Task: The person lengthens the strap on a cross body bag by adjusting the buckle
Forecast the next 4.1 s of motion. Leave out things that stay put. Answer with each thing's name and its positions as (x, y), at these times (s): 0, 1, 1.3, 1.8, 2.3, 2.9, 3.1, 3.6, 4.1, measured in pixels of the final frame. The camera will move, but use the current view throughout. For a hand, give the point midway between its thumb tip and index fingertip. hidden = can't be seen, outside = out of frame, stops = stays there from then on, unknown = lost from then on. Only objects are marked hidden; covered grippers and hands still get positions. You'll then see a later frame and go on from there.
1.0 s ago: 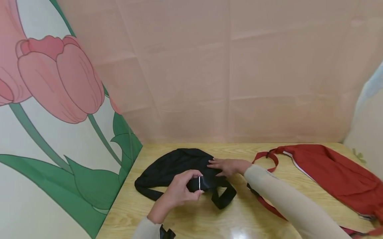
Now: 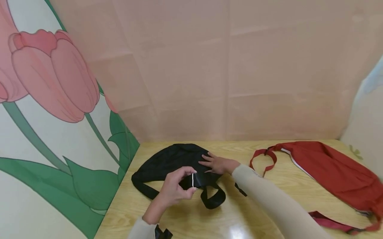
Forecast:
black cross body bag: (178, 161) (185, 169) (184, 167) (187, 169) (188, 168) (191, 168) stops
left hand: (202, 180) (186, 157) (184, 156) (188, 157) (190, 161) (192, 162) (193, 161) (192, 160) (193, 164)
right hand: (211, 168) (212, 166) (212, 167) (204, 177) (212, 171) (215, 169) (217, 168) (221, 165) (223, 164)

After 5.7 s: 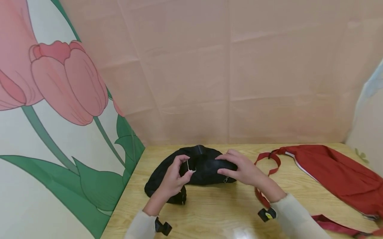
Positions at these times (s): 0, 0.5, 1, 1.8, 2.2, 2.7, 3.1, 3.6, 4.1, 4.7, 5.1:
right hand: (224, 167) (220, 166) (222, 167) (223, 166) (225, 166) (227, 166) (229, 165) (230, 165) (232, 165) stops

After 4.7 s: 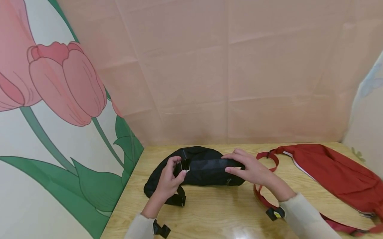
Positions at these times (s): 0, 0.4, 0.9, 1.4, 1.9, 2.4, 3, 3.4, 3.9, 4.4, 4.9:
left hand: (190, 165) (189, 166) (187, 165) (185, 165) (184, 164) (182, 163) (180, 163) (178, 163) (174, 162) (173, 162) (185, 168)
right hand: (232, 166) (232, 165) (234, 165) (236, 165) (236, 166) (238, 166) (239, 166) (242, 165) (243, 165) (244, 164) (248, 167)

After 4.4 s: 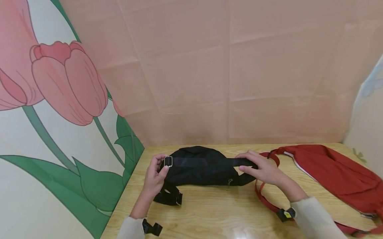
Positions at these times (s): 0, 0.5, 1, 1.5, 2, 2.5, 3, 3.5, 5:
black cross body bag: (194, 167) (194, 167) (193, 166) (193, 168) (193, 167) (193, 166) (194, 166) (190, 164) (159, 161)
left hand: (174, 162) (186, 168) (214, 197) (226, 218) (230, 236) (216, 201) (202, 166) unknown
right hand: (245, 164) (249, 167) (255, 188) (259, 203) (262, 213) (252, 209) (223, 228) outside outside

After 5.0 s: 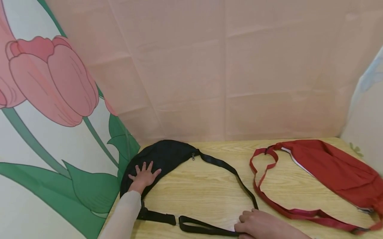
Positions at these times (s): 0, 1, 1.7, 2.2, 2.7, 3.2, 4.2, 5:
right hand: outside (252, 233) (278, 207) (310, 207) (334, 215) (356, 225) (372, 234) (355, 205)

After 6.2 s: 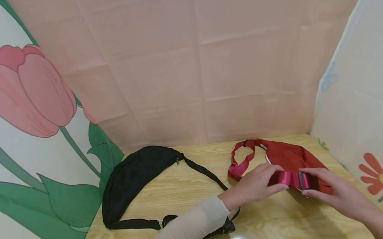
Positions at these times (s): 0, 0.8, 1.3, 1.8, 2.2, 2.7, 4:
red cross body bag: (293, 161) (290, 160) (289, 160) (289, 163) (288, 162) stops
right hand: (310, 183) (302, 180) (301, 179) (301, 176) (298, 178) stops

